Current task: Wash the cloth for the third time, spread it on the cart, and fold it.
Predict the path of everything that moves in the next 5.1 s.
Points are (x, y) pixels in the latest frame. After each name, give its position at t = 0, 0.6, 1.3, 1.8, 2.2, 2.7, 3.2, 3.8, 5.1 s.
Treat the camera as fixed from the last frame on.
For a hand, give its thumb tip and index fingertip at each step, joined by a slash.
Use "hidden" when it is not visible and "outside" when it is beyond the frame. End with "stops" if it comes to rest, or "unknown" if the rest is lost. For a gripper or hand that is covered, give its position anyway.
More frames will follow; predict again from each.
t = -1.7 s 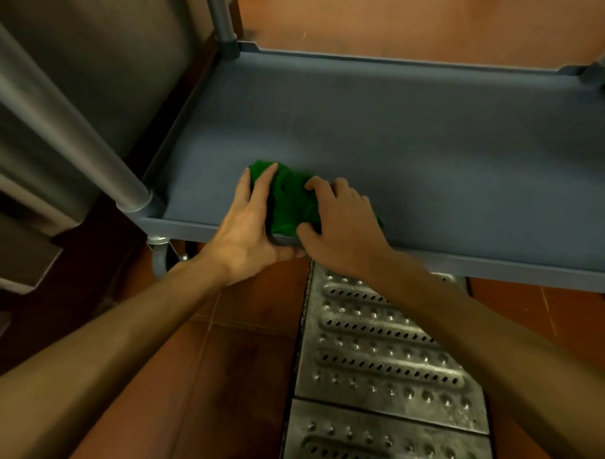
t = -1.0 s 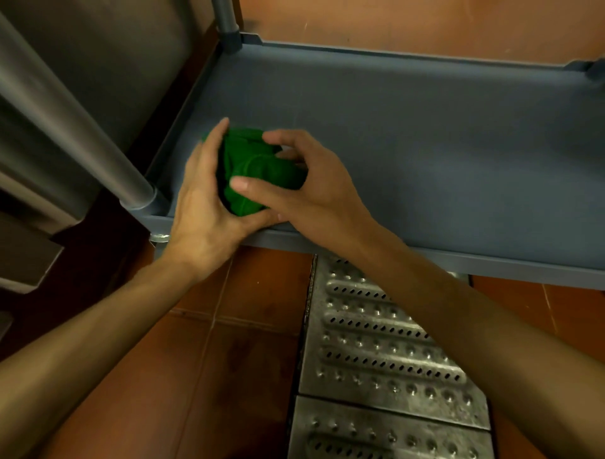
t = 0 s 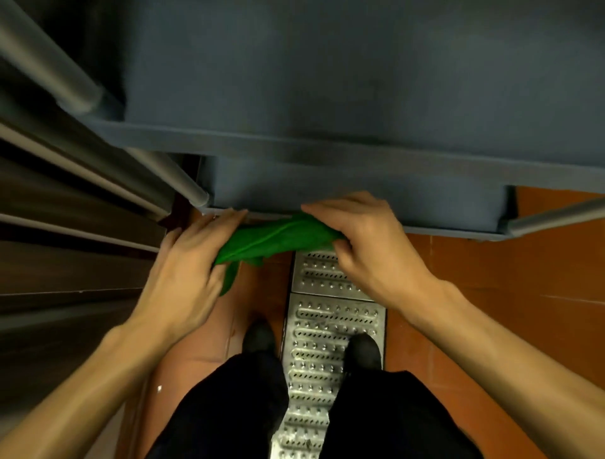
green cloth: (274, 240) (325, 228) hidden hidden hidden hidden hidden hidden hidden
left hand: (223, 260)/(244, 209) (254, 218)/(287, 171) unknown
right hand: (339, 237)/(304, 205) (480, 160)/(440, 105) unknown

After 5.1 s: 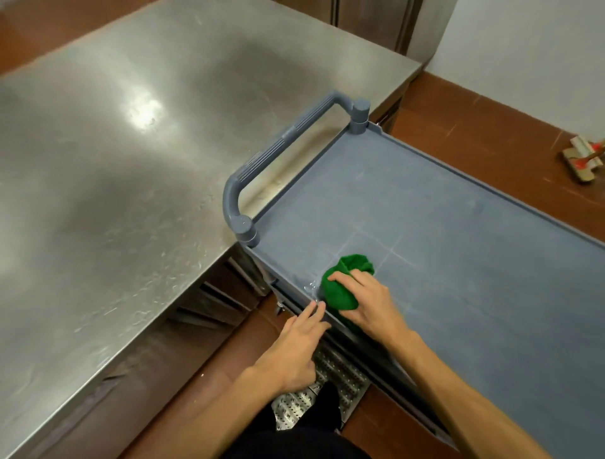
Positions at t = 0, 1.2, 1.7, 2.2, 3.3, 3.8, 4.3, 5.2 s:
green cloth: (344, 282) (294, 255) (220, 255) outside outside outside outside outside
left hand: (306, 358)/(329, 316) (305, 326)/(314, 302) (173, 248)/(214, 239) outside/(17, 256) unknown
right hand: (334, 308)/(331, 279) (289, 268)/(282, 236) (202, 271)/(205, 222) outside unknown

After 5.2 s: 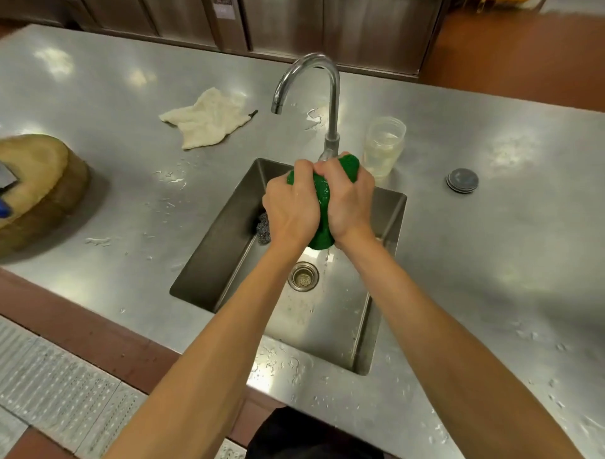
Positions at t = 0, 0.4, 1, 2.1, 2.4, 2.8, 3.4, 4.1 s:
green cloth: (322, 201) (315, 198) (319, 205) (410, 284) (475, 324) (526, 324) outside (526, 400)
left hand: (304, 163)/(314, 193) (298, 167)/(307, 195) (299, 174)/(300, 188) (405, 266)/(365, 281) (446, 299)/(424, 237) (512, 312)/(466, 288) (540, 267)/(505, 246) (471, 402)/(451, 362)
right hand: (315, 167)/(322, 183) (315, 170)/(323, 184) (315, 217)/(330, 202) (435, 246)/(434, 233) (467, 265)/(451, 253) (593, 295)/(602, 273) outside outside

